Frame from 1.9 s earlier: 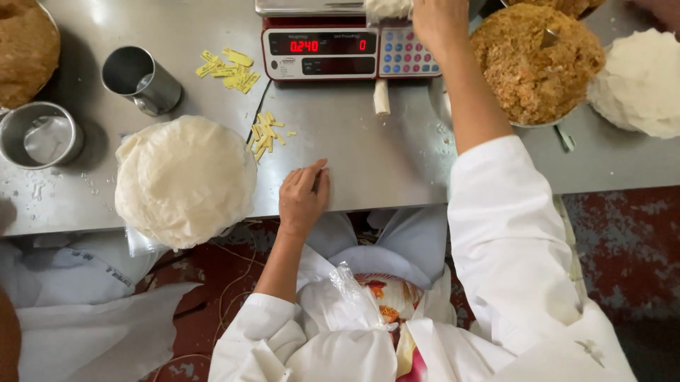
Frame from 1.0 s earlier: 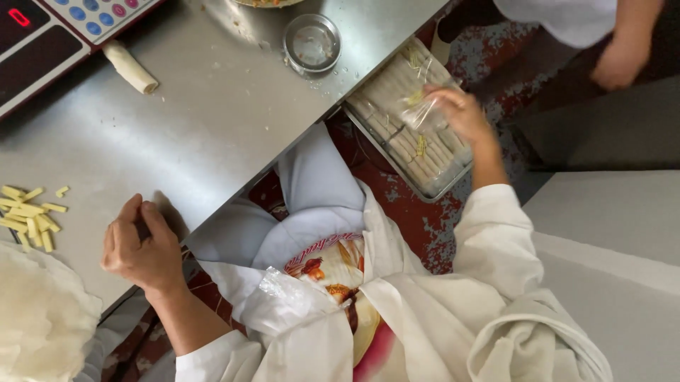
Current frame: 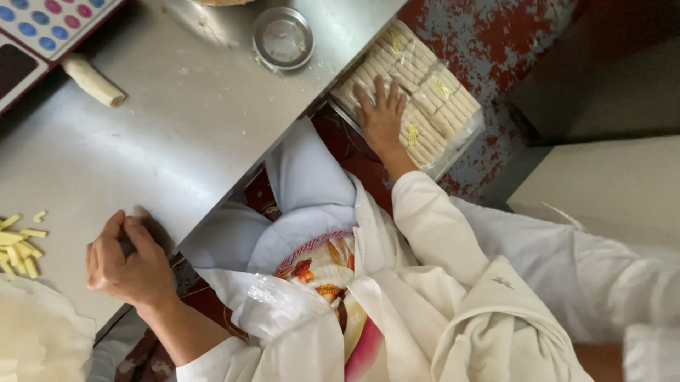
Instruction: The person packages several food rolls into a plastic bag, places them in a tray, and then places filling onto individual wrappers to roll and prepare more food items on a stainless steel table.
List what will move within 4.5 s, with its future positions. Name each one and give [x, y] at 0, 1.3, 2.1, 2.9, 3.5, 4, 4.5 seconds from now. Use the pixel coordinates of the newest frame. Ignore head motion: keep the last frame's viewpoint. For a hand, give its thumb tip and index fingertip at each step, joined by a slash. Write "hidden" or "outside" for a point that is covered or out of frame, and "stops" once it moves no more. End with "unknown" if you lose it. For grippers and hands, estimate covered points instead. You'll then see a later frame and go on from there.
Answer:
clear plastic bag of rolls: [370, 90] [373, 88] [373, 88] [367, 88] [364, 95] [361, 103] [367, 106]
right hand: [355, 108]/[356, 83] [391, 59]/[412, 35] [394, 45]/[413, 29] [353, 89]/[361, 59] [347, 103]/[353, 68] [364, 96]/[343, 75] [369, 64]/[370, 46]

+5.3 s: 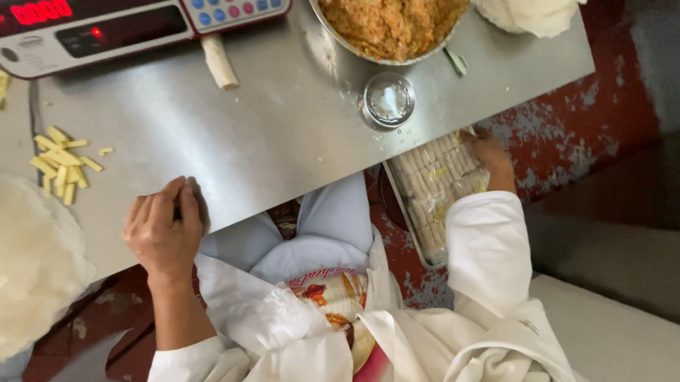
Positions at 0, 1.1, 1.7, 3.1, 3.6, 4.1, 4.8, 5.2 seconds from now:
metal tray of bagged rolls: [441, 191] [429, 216] [427, 204] stops
thin spring roll wrapper: hidden hidden outside [258, 164] [262, 156] [265, 160] stops
left hand: [182, 182]/[181, 183] [171, 195]/[168, 192] [26, 267]/outside [214, 198]/[215, 198] [301, 223]/[305, 174] [218, 194]/[208, 162] [139, 173]/[140, 167] [303, 201]/[302, 178]
right hand: [458, 130]/[475, 133] [429, 136]/[452, 144] [406, 194]/[401, 180] [307, 170]/[287, 168] [325, 136]/[331, 106] [288, 121]/[282, 94] outside/[408, 1] unknown

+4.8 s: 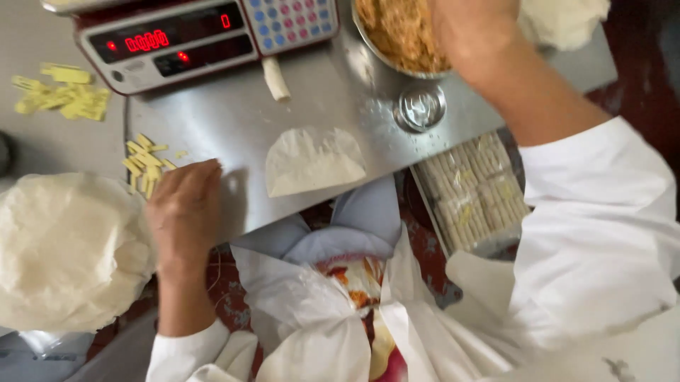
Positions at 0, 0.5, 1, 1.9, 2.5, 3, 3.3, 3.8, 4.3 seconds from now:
metal spoon: hidden hidden hidden [405, 55] [403, 56] [398, 65] [351, 170] [413, 69] [423, 90]
left hand: [215, 172]/[217, 167] [354, 195]/[355, 175] [421, 374]/[459, 347] [301, 176]/[304, 165] [306, 174]/[311, 167] [314, 182]/[318, 167] [324, 183]/[301, 146] [312, 190]/[311, 173] [299, 194]/[289, 167]

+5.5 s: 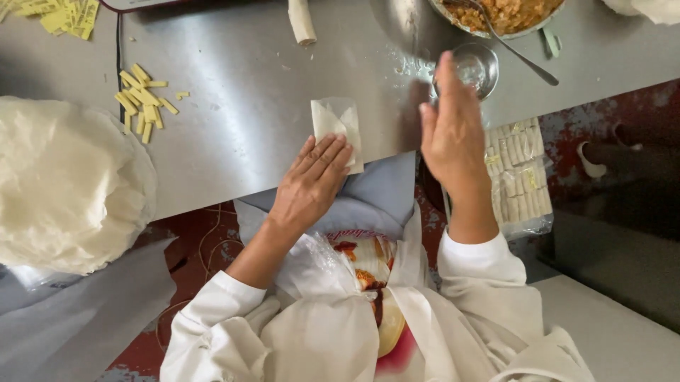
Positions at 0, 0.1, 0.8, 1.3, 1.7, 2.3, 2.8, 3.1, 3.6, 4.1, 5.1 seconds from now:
finished spring roll: [302, 21] [302, 21] [302, 21] [302, 21] [302, 21] [302, 21] [306, 21] [290, 31] stops
thin spring roll wrapper: [337, 132] [338, 131] [336, 133] [338, 124] [341, 118] [334, 101] [260, 54] [277, 28] stops
thin spring roll wrapper: hidden hidden hidden hidden hidden hidden hidden hidden hidden [47, 183] [333, 107]
left hand: [348, 166]/[350, 147] [348, 166]/[350, 150] [344, 166]/[342, 143] [341, 141]/[339, 130] [323, 130]/[331, 109] [329, 107]/[331, 89] [259, 67]/[255, 47] [276, 31]/[268, 29] [277, 41]/[274, 24] [52, 179]/[51, 176] [270, 152]/[259, 144]
right hand: [420, 106]/[439, 61] [364, 133]/[369, 86] [347, 163]/[347, 159] [340, 138]/[344, 126] [342, 110]/[344, 110] [331, 69]/[333, 56] [303, 20]/outside [282, 34]/[291, 20] [291, 35]/[286, 9] [335, 121]/[333, 110] [363, 125]/[369, 113]

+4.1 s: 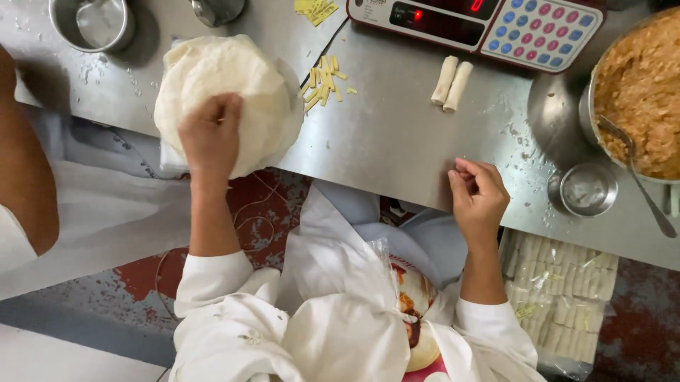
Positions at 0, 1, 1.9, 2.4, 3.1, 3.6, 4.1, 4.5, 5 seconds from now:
thin spring roll wrapper: [221, 104] [460, 159] [451, 170] [443, 166] [453, 176] stops
metal spoon: [634, 172] [634, 172] [634, 172] [634, 172] [630, 164] [639, 156] [640, 144] [641, 133] [595, 168]
left hand: [241, 104]/[239, 101] [415, 165]/[411, 155] [412, 180]/[408, 178] [446, 247]/[481, 208] [346, 79]/[343, 72] [355, 87]/[347, 83] [425, 148]/[435, 151] [437, 189]/[456, 193] [452, 193]/[478, 150]
right hand: [453, 170]/[458, 161] [489, 183]/[498, 176] [487, 209]/[487, 196] [490, 194]/[495, 173] [635, 191]/[652, 170] [661, 189]/[645, 169] outside [655, 161]/[650, 151] [606, 192]/[596, 179]

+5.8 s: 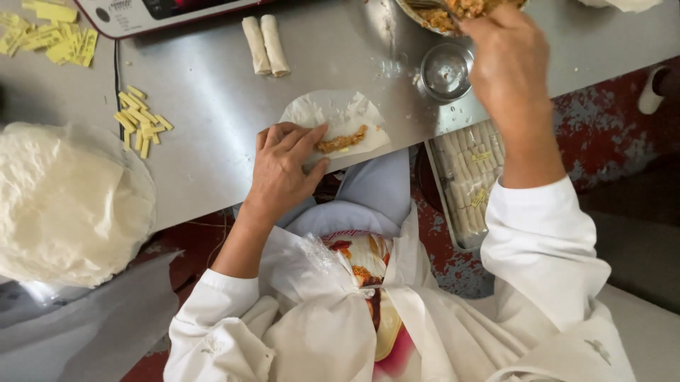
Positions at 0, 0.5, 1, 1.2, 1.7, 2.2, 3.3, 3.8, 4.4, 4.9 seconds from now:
thin spring roll wrapper: [336, 126] [333, 128] [331, 141] [328, 141] [327, 138] [333, 139] [335, 121] [334, 99] [235, 47] [229, 51]
metal spoon: [446, 11] [464, 39] stops
left hand: [326, 159]/[325, 130] [312, 153]/[295, 131] [303, 162]/[262, 121] [321, 159]/[296, 132] [337, 166]/[341, 147] [332, 179]/[338, 154] [321, 133]/[330, 116] [333, 116]/[331, 92] [233, 57]/[228, 55] [129, 189]/[101, 179]
right hand: [474, 33]/[468, 32] [360, 143]/[372, 125] [376, 146]/[393, 121] [355, 159]/[368, 129] [340, 165]/[348, 130] [349, 156]/[350, 156] [346, 122]/[345, 123] [336, 104]/[336, 93] [323, 117]/[324, 108] [322, 118]/[322, 114]

